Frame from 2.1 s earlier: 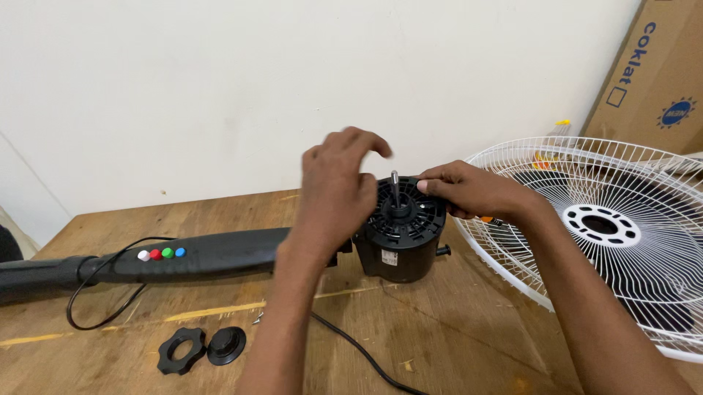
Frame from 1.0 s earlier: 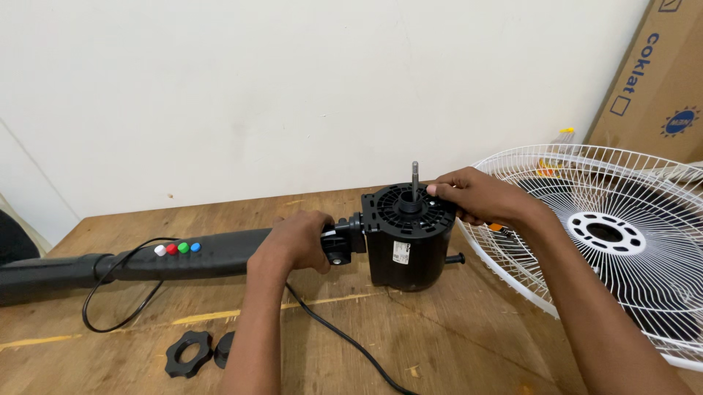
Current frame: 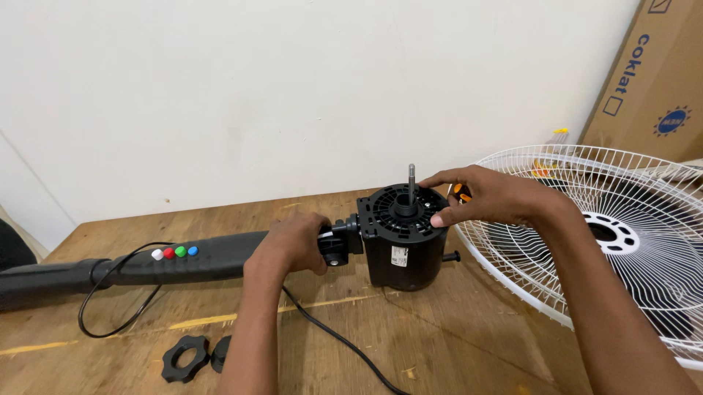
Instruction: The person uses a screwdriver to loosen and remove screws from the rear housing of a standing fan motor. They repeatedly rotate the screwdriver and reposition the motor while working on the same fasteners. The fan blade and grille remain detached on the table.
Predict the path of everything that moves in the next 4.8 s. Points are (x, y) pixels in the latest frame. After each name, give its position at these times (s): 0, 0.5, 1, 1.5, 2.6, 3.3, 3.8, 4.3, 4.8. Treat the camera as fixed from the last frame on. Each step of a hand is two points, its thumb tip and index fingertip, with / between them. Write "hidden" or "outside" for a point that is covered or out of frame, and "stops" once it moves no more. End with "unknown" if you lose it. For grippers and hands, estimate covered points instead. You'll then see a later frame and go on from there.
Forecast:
orange and black screwdriver: (461, 194) (455, 154) (445, 155) (437, 160) (433, 162) stops
right hand: (428, 226)/(428, 185) (454, 145)/(462, 109) (439, 148)/(440, 123) (430, 161)/(425, 130) (421, 157)/(425, 134) (419, 156)/(430, 134) (425, 147)/(423, 126) (421, 154)/(431, 120) (428, 150)/(425, 119)

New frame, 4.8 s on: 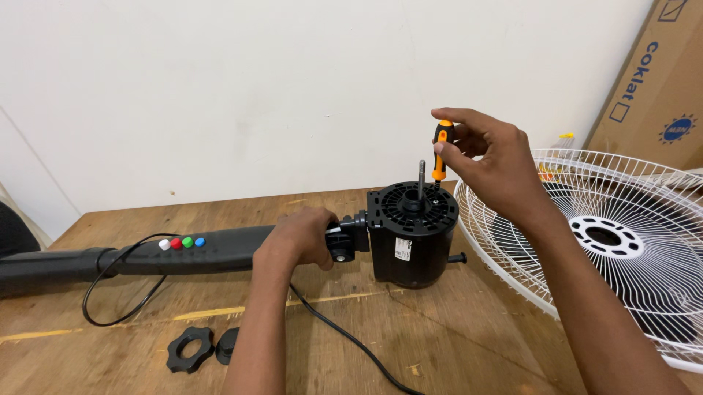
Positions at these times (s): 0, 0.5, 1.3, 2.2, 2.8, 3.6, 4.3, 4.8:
orange and black screwdriver: (442, 156) (445, 155) (442, 154) (445, 155) (444, 157) (452, 157) stops
right hand: (439, 148)/(436, 117) (434, 150)/(435, 117) (440, 149)/(438, 117) (439, 152)/(444, 123) (446, 143)/(441, 117) (442, 149)/(447, 124) (447, 153)/(455, 130) (449, 151)/(466, 135)

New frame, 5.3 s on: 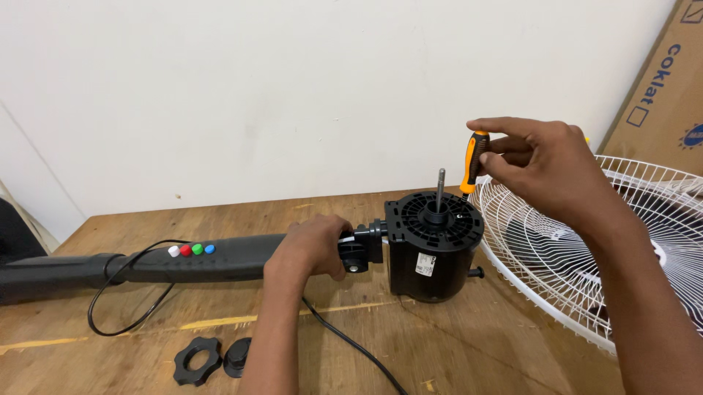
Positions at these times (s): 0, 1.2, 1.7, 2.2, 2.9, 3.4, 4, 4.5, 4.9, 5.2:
right hand: (484, 159)/(474, 124) (466, 169)/(461, 134) (456, 168)/(462, 124) (468, 166)/(473, 138) (464, 172)/(470, 149) (461, 169)/(461, 136) (461, 168)/(473, 133) (470, 165)/(489, 152) (468, 163)/(476, 137) (473, 161)/(477, 137)

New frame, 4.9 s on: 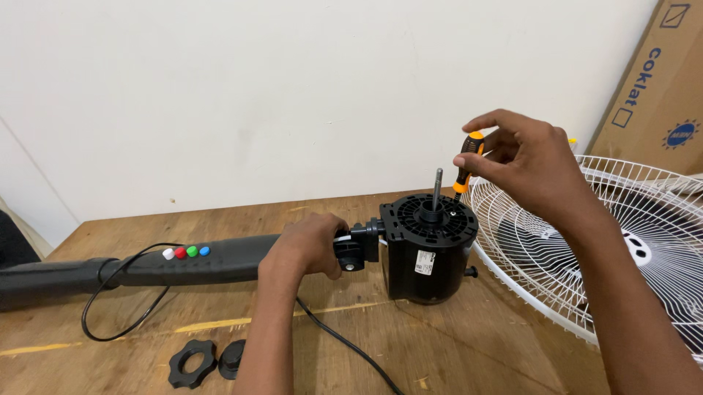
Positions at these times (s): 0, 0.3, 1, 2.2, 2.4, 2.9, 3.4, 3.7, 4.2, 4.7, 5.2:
orange and black screwdriver: (467, 168) (467, 168) (462, 168) (467, 166) (467, 173) (467, 170) (464, 172) (466, 165) (499, 173) (482, 198) (496, 174)
black fan motor with stand: (429, 248) (430, 248) (429, 247) (429, 249) (431, 251) (432, 249) (430, 251) (428, 249) (425, 233) (421, 223) (423, 222)
left hand: (331, 282)/(345, 244) (332, 282)/(346, 241) (330, 281)/(345, 243) (331, 282)/(344, 244) (335, 283)/(347, 240) (346, 274)/(350, 234) (350, 268)/(357, 230) (349, 268)/(361, 212) (349, 252)/(368, 191) (340, 248)/(375, 192) (343, 241)/(380, 196)
right hand: (460, 163)/(468, 137) (465, 161)/(469, 137) (453, 160)/(453, 136) (466, 154)/(456, 127) (464, 158)/(448, 142) (451, 164)/(449, 148) (450, 169)/(456, 140) (454, 160)/(461, 131) (464, 180)/(462, 179) (448, 223)/(457, 199) (464, 197)/(468, 166)

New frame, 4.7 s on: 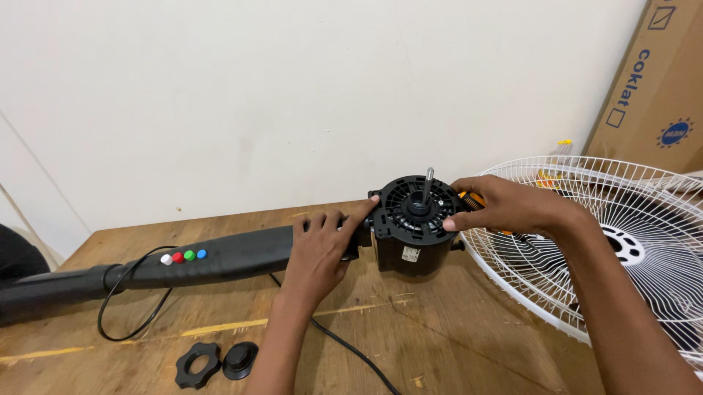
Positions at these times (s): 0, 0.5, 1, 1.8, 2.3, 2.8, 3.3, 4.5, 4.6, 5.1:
orange and black screwdriver: (475, 201) (488, 177) (463, 156) (459, 160) (459, 159) stops
right hand: (441, 226)/(451, 202) (456, 201)/(461, 169) (464, 150)/(460, 123) (458, 156)/(454, 128) (456, 158)/(457, 134) (457, 155)/(449, 119) (447, 157)/(449, 124) (440, 159)/(450, 127) (440, 164)/(442, 127) (439, 163)/(441, 131)

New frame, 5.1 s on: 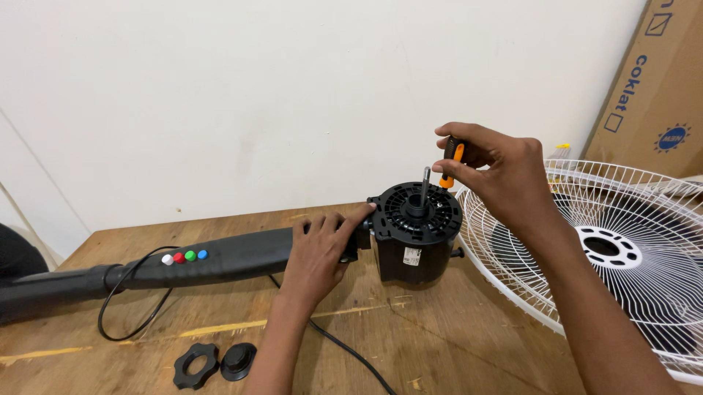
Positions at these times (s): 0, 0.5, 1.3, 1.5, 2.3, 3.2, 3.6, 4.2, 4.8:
orange and black screwdriver: (451, 165) (449, 164) (449, 164) (452, 165) (454, 163) (454, 160) (457, 160) (472, 182) (477, 187)
black fan motor with stand: (415, 233) (416, 233) (416, 235) (417, 235) (417, 233) (416, 232) (416, 230) (420, 223) (428, 226)
left hand: (339, 256)/(368, 203) (343, 258)/(360, 207) (343, 253)/(371, 204) (337, 255)/(371, 206) (344, 255)/(364, 203) (343, 255)/(362, 200) (344, 255)/(363, 202) (338, 246)/(356, 206) (340, 238)/(353, 218)
right hand: (438, 167)/(439, 135) (445, 169)/(440, 130) (448, 165)/(440, 130) (442, 168)/(450, 140) (441, 169)/(445, 143) (441, 166)/(448, 145) (443, 165)/(448, 144) (443, 191)/(452, 193) (453, 211)/(462, 207)

